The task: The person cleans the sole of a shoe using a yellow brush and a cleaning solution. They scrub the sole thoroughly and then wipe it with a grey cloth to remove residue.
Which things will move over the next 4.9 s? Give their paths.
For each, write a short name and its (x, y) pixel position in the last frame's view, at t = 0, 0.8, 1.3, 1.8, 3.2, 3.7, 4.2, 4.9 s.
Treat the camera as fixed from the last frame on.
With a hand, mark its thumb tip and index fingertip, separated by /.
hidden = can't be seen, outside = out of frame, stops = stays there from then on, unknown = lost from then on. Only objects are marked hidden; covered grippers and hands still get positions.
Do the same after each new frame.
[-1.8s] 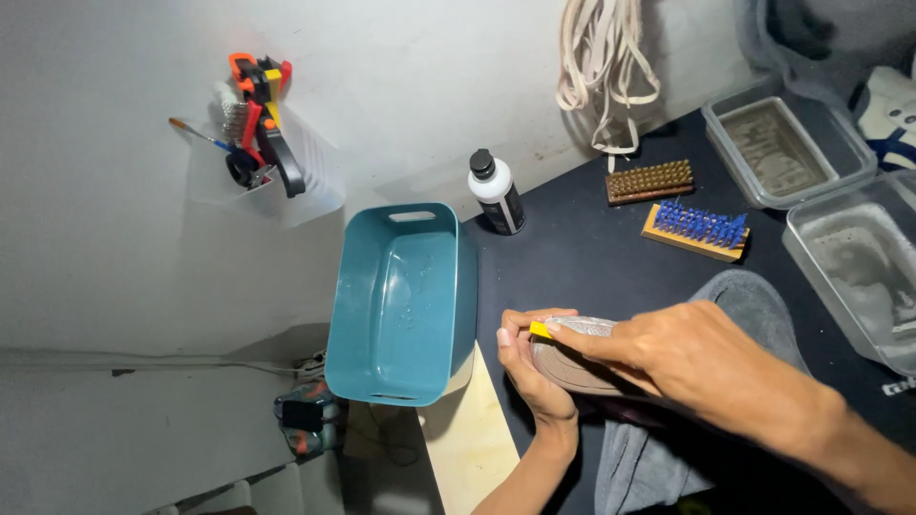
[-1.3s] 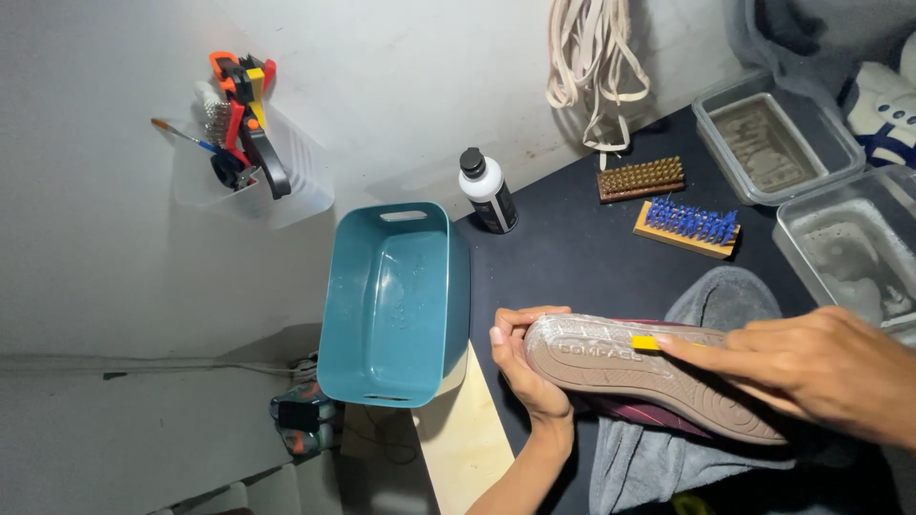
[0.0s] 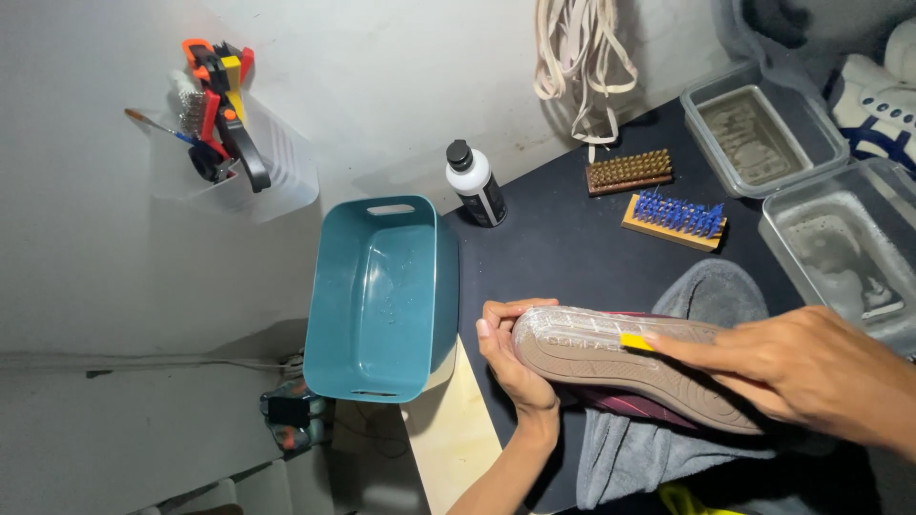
maroon shoe with brown sole: (637, 369) (633, 405) (608, 412) (605, 404) (615, 411) (611, 421) (607, 422) (599, 422)
thin yellow brush: (640, 342) (721, 304) (636, 384) (601, 350) (552, 258) (524, 285) stops
grey cloth: (680, 393) (680, 393) (680, 393) (680, 393) (680, 393) (680, 393) (647, 396) (479, 351)
left hand: (480, 326)/(525, 320) (461, 306)/(518, 314) (475, 288)/(537, 312) (482, 291)/(547, 311) (482, 298)/(551, 288) (482, 296)/(531, 303) (497, 290)/(549, 305) (516, 298)/(595, 328)
right hand: (723, 375)/(652, 342) (742, 318)/(722, 287) (714, 427)/(664, 382) (682, 402)/(637, 356) (604, 263)/(571, 227) (701, 308)/(701, 251) (708, 334)/(711, 342) (581, 309)/(597, 251)

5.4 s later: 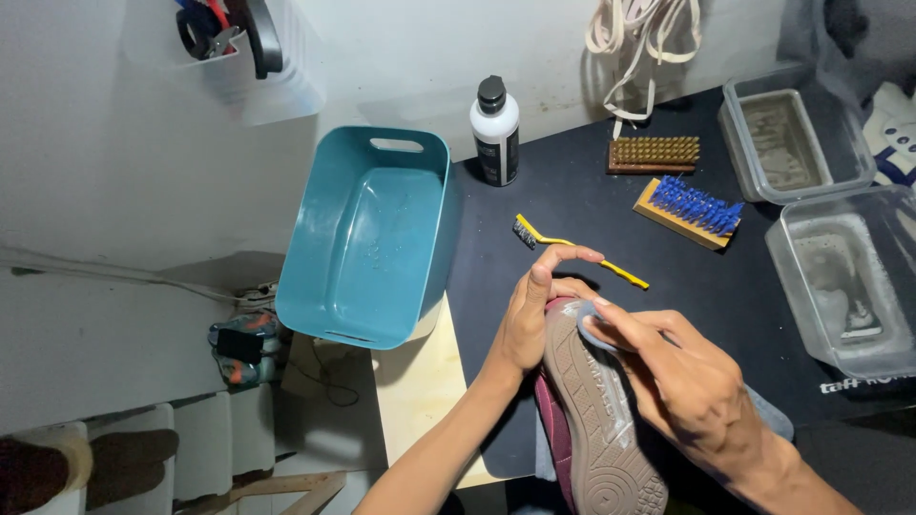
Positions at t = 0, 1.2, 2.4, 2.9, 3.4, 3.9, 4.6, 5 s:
grey cloth: (608, 336) (687, 410) (686, 384) (682, 399) (687, 405) (681, 408) (666, 388) (675, 389)
left hand: (538, 266)/(600, 273) (531, 270)/(608, 319) (535, 269)/(610, 321) (538, 268)/(610, 298) (540, 270)/(602, 278) (537, 266)/(604, 282) (534, 267)/(608, 295) (534, 268)/(600, 278)
right hand: (612, 344)/(601, 305) (675, 435)/(670, 384) (623, 403)/(623, 352) (639, 441)/(627, 397) (636, 457)/(613, 429) (733, 434)/(732, 391) (693, 399)/(700, 355) (661, 410)/(665, 382)

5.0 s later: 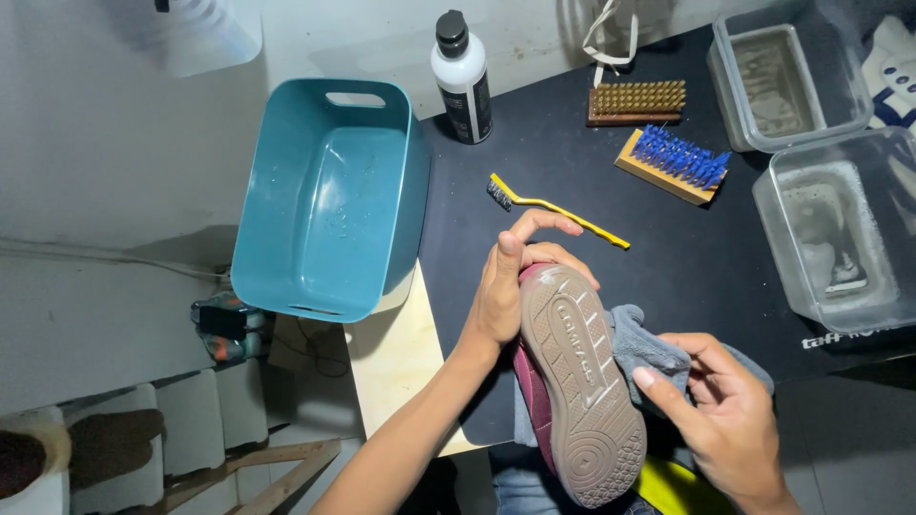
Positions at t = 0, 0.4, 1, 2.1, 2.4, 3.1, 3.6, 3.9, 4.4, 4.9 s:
maroon shoe with brown sole: (577, 385) (576, 383) (575, 367) (575, 358) (575, 360) (597, 378) (587, 374) (586, 373) (591, 372) (598, 376)
grey cloth: (655, 360) (651, 366) (655, 357) (630, 351) (620, 352) (654, 338) (643, 353) (636, 347) (634, 324) (648, 352)
left hand: (505, 234)/(579, 242) (507, 232)/(579, 241) (468, 240)/(535, 248) (465, 241)/(553, 271) (468, 241)/(524, 249) (468, 244)/(558, 277) (467, 241)/(544, 269) (467, 241)/(562, 270) (459, 247)/(521, 252) (463, 243)/(559, 274)
right hand: (643, 377)/(648, 349) (622, 371)/(631, 365) (637, 364)/(629, 369) (625, 341)/(623, 323) (622, 332)/(626, 332) (670, 298)/(673, 302) (627, 373)/(633, 333) (628, 364)/(632, 338) (641, 326)/(651, 317) (664, 374)/(659, 345)

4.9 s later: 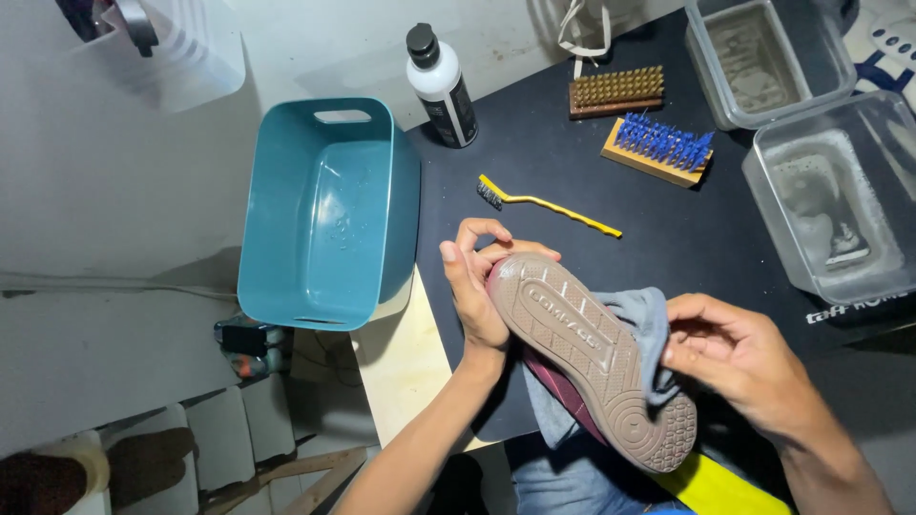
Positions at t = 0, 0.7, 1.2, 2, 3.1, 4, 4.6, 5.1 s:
maroon shoe with brown sole: (588, 362) (574, 358) (592, 364) (570, 358) (584, 362) (572, 354) (579, 357) (572, 359)
grey cloth: (646, 336) (632, 340) (655, 317) (625, 345) (647, 338) (620, 337) (617, 331) (606, 316)
right hand: (662, 356)/(656, 328) (619, 360)/(630, 331) (662, 305)/(669, 294) (611, 374)/(625, 340) (653, 333)/(657, 313) (619, 329)/(623, 322) (614, 319)/(622, 306) (598, 319)/(599, 294)

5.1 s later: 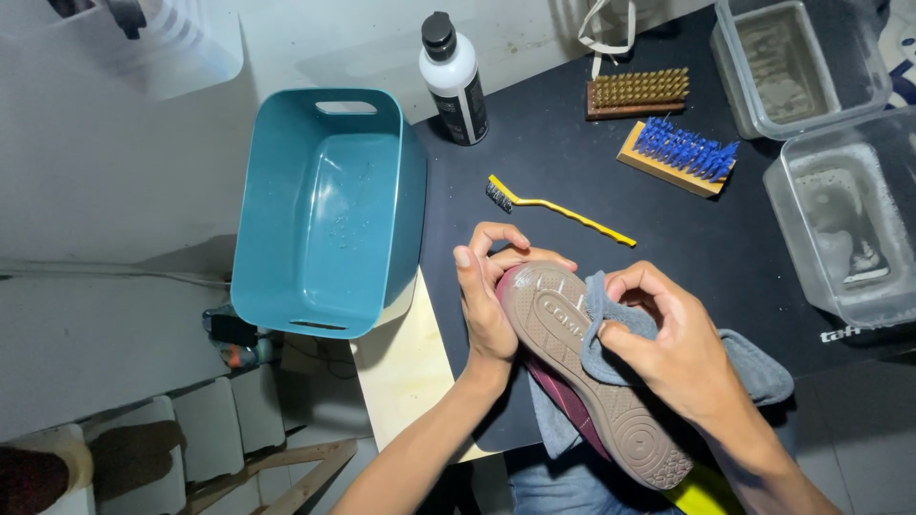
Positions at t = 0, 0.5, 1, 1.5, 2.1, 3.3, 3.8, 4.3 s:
grey cloth: (618, 329) (613, 324) (629, 308) (611, 326) (595, 320) (629, 326) (597, 316) (649, 339)
left hand: (462, 247)/(561, 273) (463, 253)/(520, 257) (466, 249)/(541, 268) (467, 252)/(568, 274) (469, 252)/(538, 257) (466, 254)/(566, 275) stops
right hand: (609, 331)/(612, 306) (610, 316)/(612, 307) (633, 283)/(643, 277) (602, 305)/(610, 293) (603, 311)/(599, 299) (605, 291)/(614, 274) (604, 291)/(601, 272) (650, 332)/(644, 312)

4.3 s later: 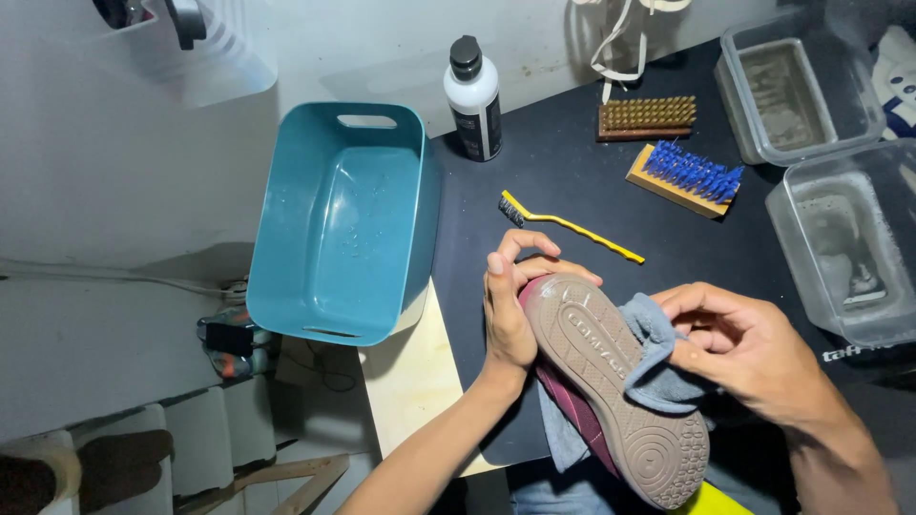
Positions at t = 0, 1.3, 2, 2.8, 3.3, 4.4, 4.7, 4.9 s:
grey cloth: (658, 355) (618, 340) (652, 385) (637, 354) (620, 336) (618, 345) (600, 330) (598, 328)
left hand: (493, 255)/(585, 283) (501, 260)/(579, 282) (490, 261)/(578, 288) (488, 262)/(575, 281) (497, 260)/(573, 285) (492, 262)/(576, 285) (478, 259)/(534, 257) (487, 260)/(539, 258)
right hand: (660, 348)/(654, 328) (608, 317)/(616, 316) (669, 393)/(672, 382) (633, 355)/(636, 349) (611, 333)/(613, 328) (612, 339)/(612, 329) (586, 291)/(597, 284) (583, 307)/(598, 289)

